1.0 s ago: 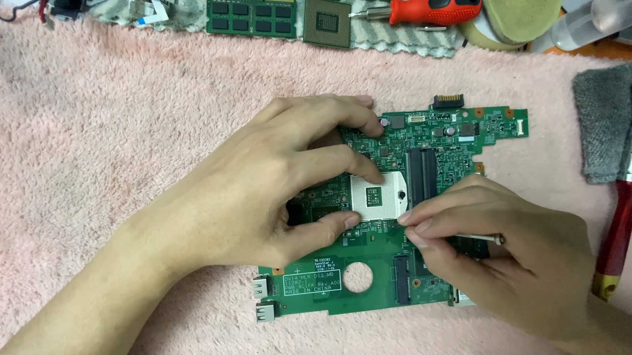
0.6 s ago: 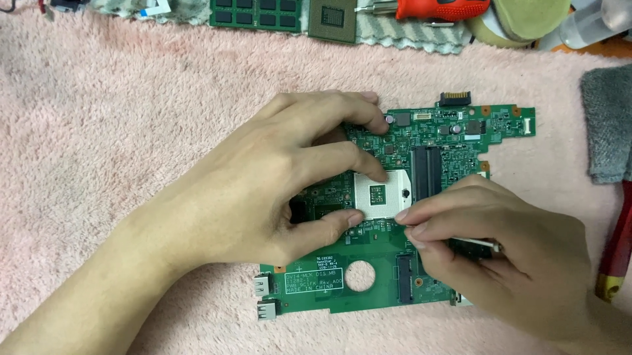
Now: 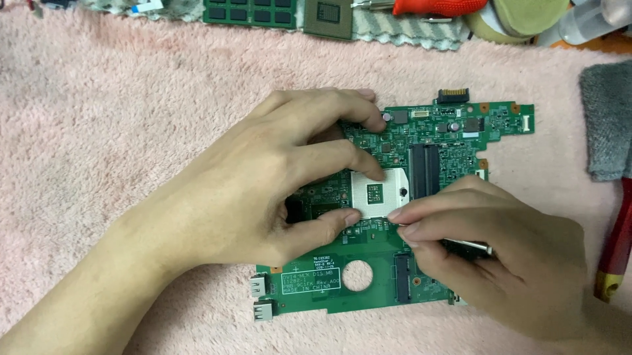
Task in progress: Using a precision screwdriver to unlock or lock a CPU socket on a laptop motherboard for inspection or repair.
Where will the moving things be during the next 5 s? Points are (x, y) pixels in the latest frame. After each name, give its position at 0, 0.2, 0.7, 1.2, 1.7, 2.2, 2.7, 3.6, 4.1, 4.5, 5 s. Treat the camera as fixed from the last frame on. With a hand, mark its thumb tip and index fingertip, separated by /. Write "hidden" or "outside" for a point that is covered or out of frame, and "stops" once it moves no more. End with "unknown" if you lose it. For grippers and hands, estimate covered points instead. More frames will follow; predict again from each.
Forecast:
thin silver precision screwdriver: (444, 238) (446, 236) (465, 233) (460, 235) (458, 230) (456, 231) (463, 231) stops
right hand: (408, 234)/(408, 230) (410, 233)/(409, 234) (426, 232)/(428, 231) stops

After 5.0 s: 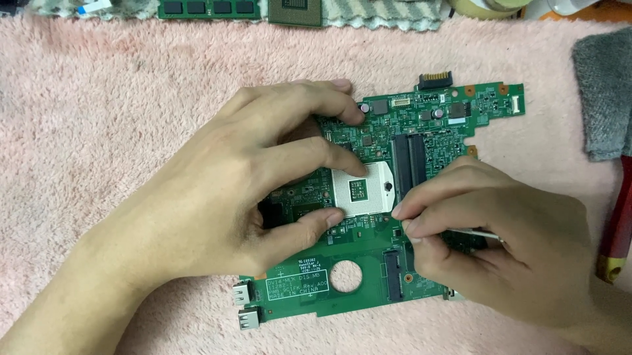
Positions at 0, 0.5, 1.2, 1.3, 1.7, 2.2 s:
thin silver precision screwdriver: (450, 228) (450, 229) (454, 227) (448, 228) (497, 169) (458, 219)
left hand: (334, 215)/(354, 175) (337, 215)/(357, 174) (336, 213)/(359, 173) (336, 214)/(356, 175) (348, 230)/(364, 179) (350, 237)/(368, 181)
right hand: (414, 225)/(412, 225) (411, 225)/(415, 226) (412, 226)/(412, 227) (407, 229)/(411, 230) (451, 173)/(472, 180) (431, 218)/(432, 229)

